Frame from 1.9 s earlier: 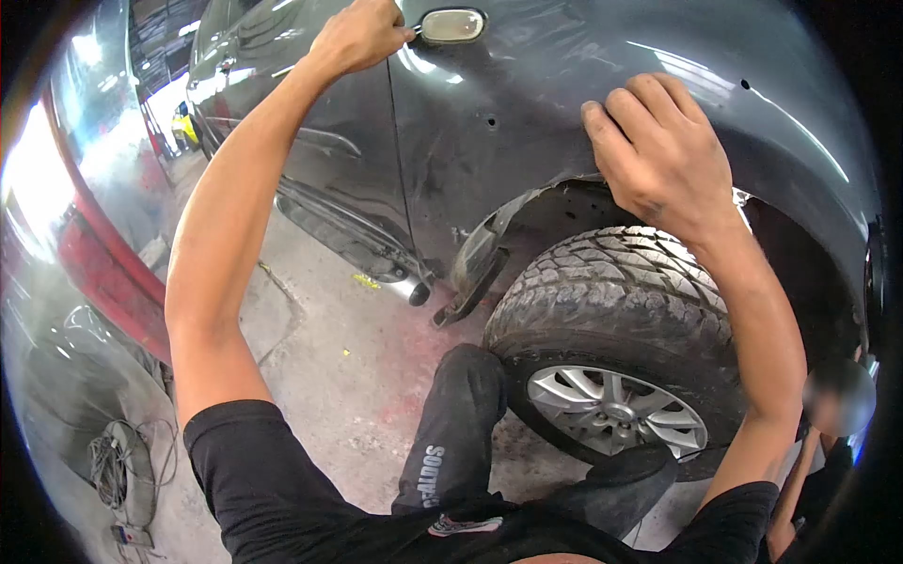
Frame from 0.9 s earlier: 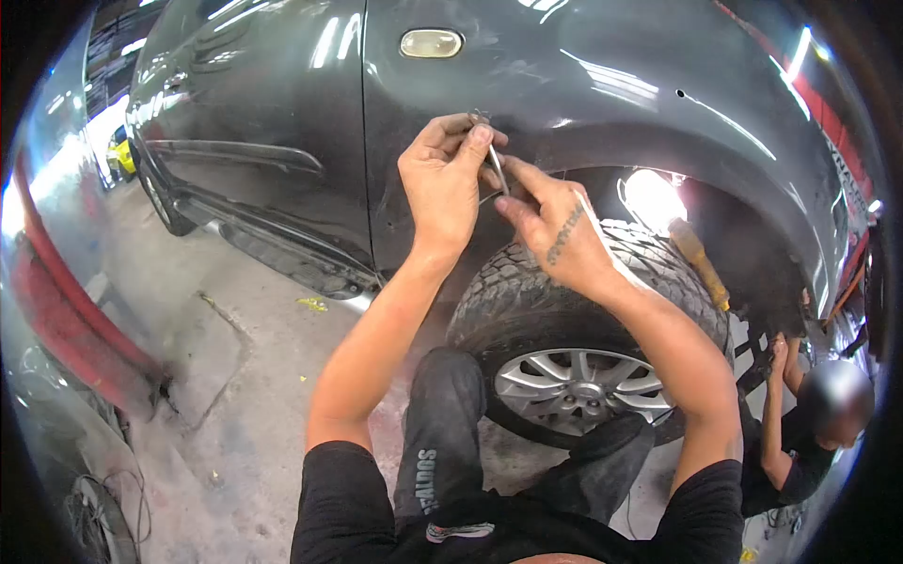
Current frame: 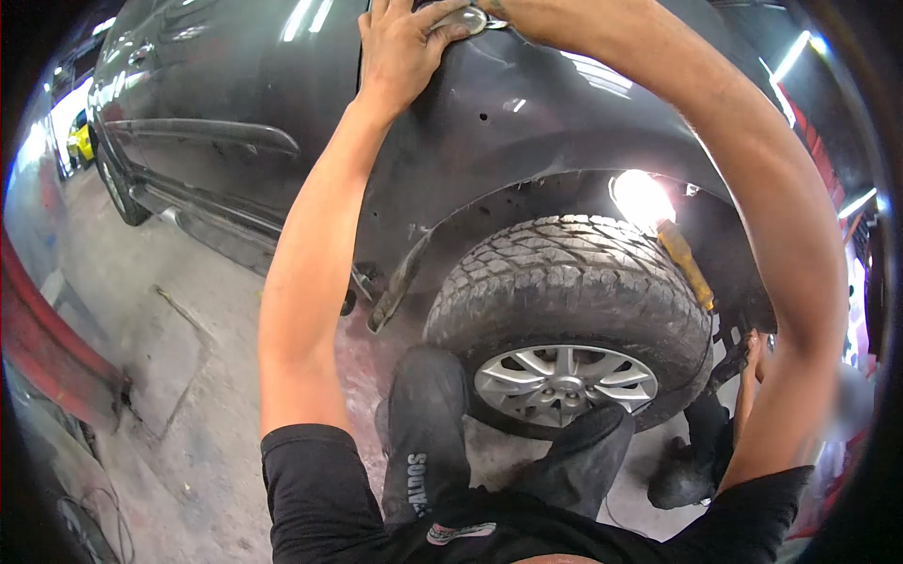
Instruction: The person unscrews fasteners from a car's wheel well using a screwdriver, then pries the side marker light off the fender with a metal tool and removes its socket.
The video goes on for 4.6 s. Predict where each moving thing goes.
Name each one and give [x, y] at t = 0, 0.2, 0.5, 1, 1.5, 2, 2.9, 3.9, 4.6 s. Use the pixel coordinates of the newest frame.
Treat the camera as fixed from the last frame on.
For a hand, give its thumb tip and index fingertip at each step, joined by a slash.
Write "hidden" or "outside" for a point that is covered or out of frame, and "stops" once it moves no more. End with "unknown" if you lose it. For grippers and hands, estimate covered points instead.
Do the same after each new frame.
thin metal pry tool: [497, 24] [488, 27] [486, 27] [482, 26] outside outside [485, 26] hidden [662, 175]
left hand: [463, 27]/[460, 3] [467, 29]/[459, 2] [470, 30]/[467, 5] [457, 29]/[456, 3] [465, 30]/[453, 4] [466, 29]/[451, 5] [464, 30]/[450, 2] [427, 19]/outside outside
right hand: [513, 11]/[528, 9] [504, 21]/[523, 19] [502, 18]/[523, 12] [513, 28]/[524, 29] [520, 19]/[535, 23] [517, 19]/[528, 21] [513, 22]/[525, 21] [569, 4]/[583, 10] [676, 192]/[686, 176]

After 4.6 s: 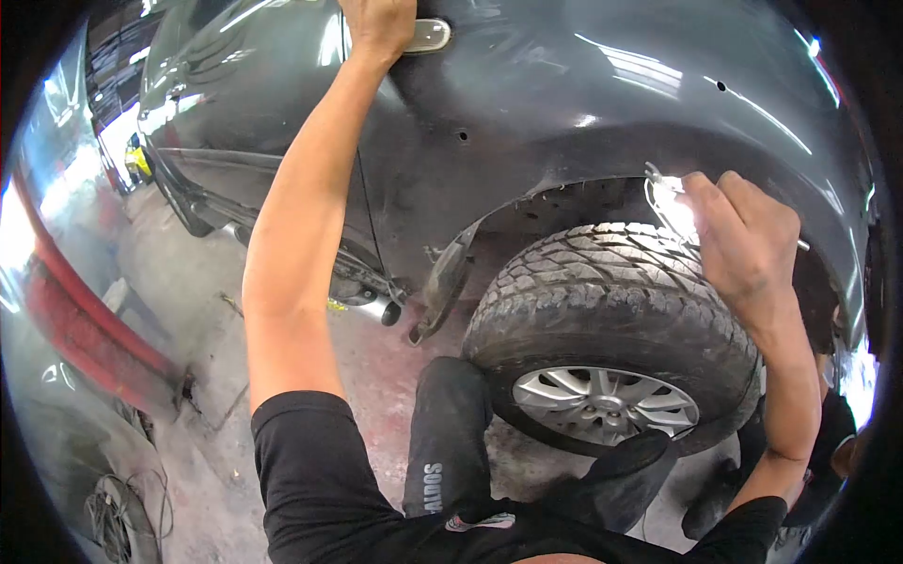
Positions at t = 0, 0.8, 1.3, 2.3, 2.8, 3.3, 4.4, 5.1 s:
thin metal pry tool: [666, 180] [480, 129] [352, 64] [319, 71] [345, 65] [370, 61] [354, 73] [326, 75]
left hand: outside [490, 146]/[498, 125] [355, 64]/[350, 69] [367, 46]/[351, 44] [356, 43]/[341, 43] [366, 62]/[356, 70] [373, 55]/[363, 70] [371, 50]/[374, 63]
right hand: [688, 201]/[697, 179] [504, 144]/[499, 134] [474, 225]/[466, 194] [616, 139]/[587, 154] [612, 149]/[593, 156] [615, 159]/[590, 172] [616, 160]/[595, 181] [609, 160]/[584, 166]

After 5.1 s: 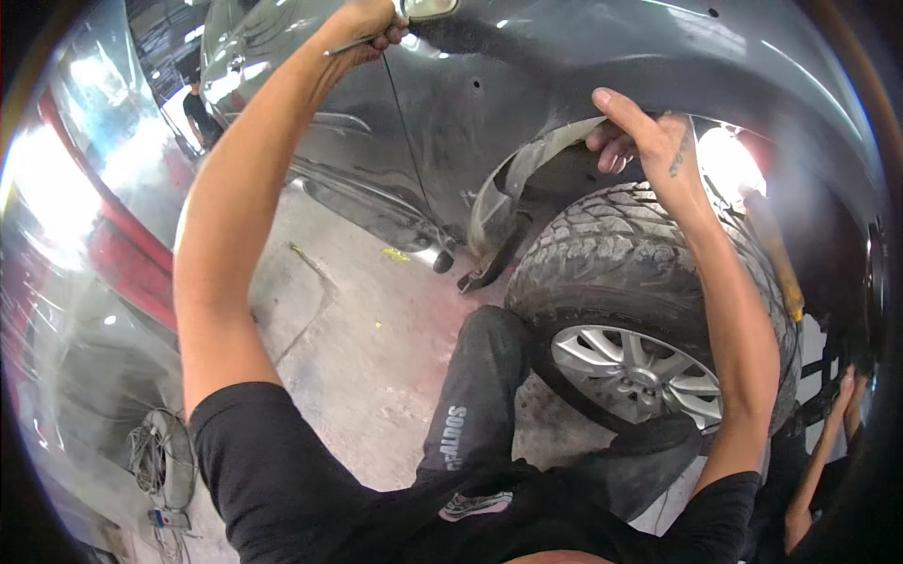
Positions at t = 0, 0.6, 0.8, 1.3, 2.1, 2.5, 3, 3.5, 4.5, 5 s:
thin metal pry tool: [358, 42] [349, 52] [349, 51] [352, 49] [402, 14] [400, 12] [402, 14] [400, 23] [484, 36] hidden
left hand: [396, 17]/[401, 28] [394, 21]/[389, 34] [395, 22]/[388, 33] [408, 17]/[397, 31] [396, 19]/[386, 23] [395, 22]/[386, 26] [396, 19]/[386, 18] [379, 24]/[367, 26] [468, 29]/[482, 34] [420, 15]/[405, 8]
right hand: [601, 94]/[591, 107] [595, 88]/[592, 104] [593, 83]/[599, 99] [598, 89]/[607, 108] [597, 86]/[593, 102] [596, 87]/[596, 98] [597, 87]/[597, 102] [598, 98]/[609, 126] [540, 59]/[508, 30] outside

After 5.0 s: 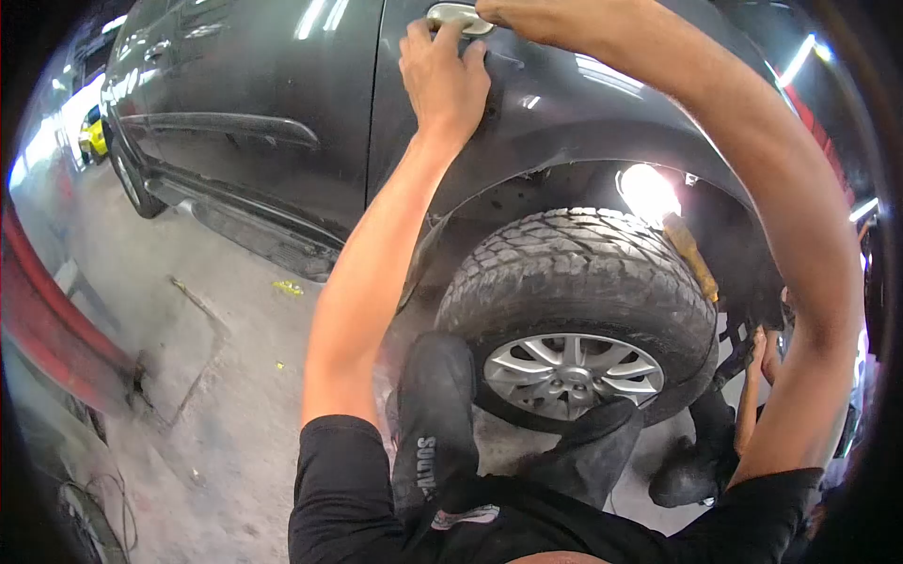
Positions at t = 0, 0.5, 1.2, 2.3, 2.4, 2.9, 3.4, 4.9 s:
thin metal pry tool: hidden hidden [496, 24] [486, 25] [485, 25] [564, 76] [630, 137] [391, 20]
left hand: [476, 31]/[458, 18] [466, 30]/[464, 6] [475, 29]/[467, 7] [471, 27]/outside [468, 28]/outside [440, 17]/[438, 1] outside [392, 19]/[386, 10]
right hand: [509, 17]/[523, 14] [505, 26]/[519, 26] [535, 13]/[552, 19] [507, 21]/[522, 27] [517, 17]/[530, 21] outside [677, 163]/[661, 134] [558, 183]/[557, 189]

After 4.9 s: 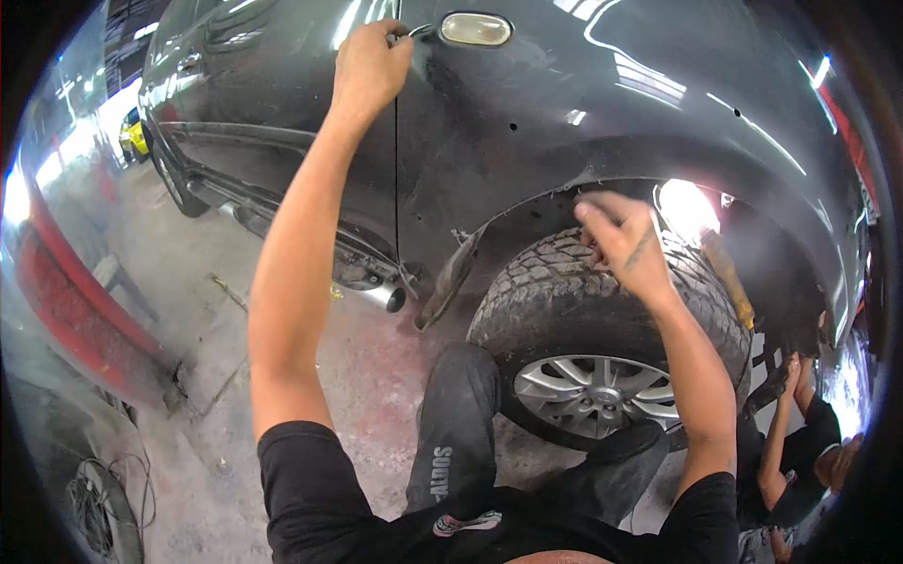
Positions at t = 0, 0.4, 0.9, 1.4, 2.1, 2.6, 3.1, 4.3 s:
thin metal pry tool: [405, 35] [428, 21] [428, 34] [417, 29] [425, 38] [401, 46] [380, 51] [425, 36]
left hand: [405, 34]/[400, 24] [419, 34]/[406, 24] [422, 22]/[402, 23] [413, 21]/[395, 20] [428, 35]/[418, 45] [446, 37]/[440, 46] [429, 36]/[430, 49] [412, 37]/[397, 37]
right hand: [583, 204]/[584, 210] [658, 151]/[637, 159] [688, 150]/[647, 152] [688, 150]/[661, 143] [680, 153]/[655, 147] [679, 158]/[654, 157] [671, 153]/[653, 155] [678, 155]/[650, 162]

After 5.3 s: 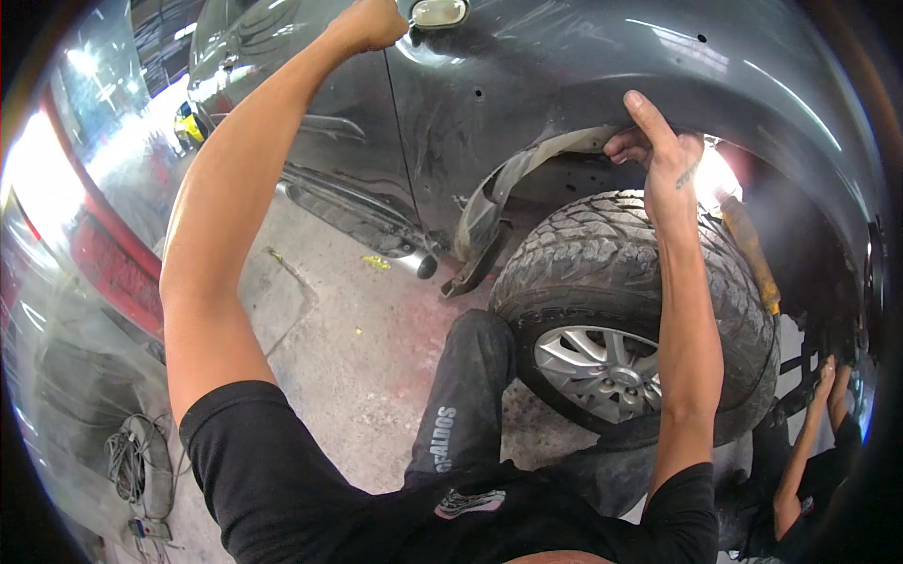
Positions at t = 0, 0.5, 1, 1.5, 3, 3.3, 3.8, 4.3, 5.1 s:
thin metal pry tool: [411, 24] [394, 42] [375, 65] [372, 66] [399, 24] [381, 25] [349, 28] [575, 293] [560, 322]
left hand: [386, 27]/[379, 28] [397, 50]/[397, 59] [405, 36]/[414, 36] [407, 28]/[412, 39] [381, 27]/[380, 25] [388, 21]/[384, 17] [334, 38]/[335, 38] [574, 294]/[582, 302] [555, 324]/[564, 321]
right hand: [632, 96]/[629, 107] [634, 93]/[622, 105] [632, 95]/[619, 107] [630, 95]/[625, 110] [633, 93]/[626, 106] [631, 96]/[631, 107] [627, 92]/[624, 113] [648, 103]/[640, 90] [649, 102]/[642, 88]

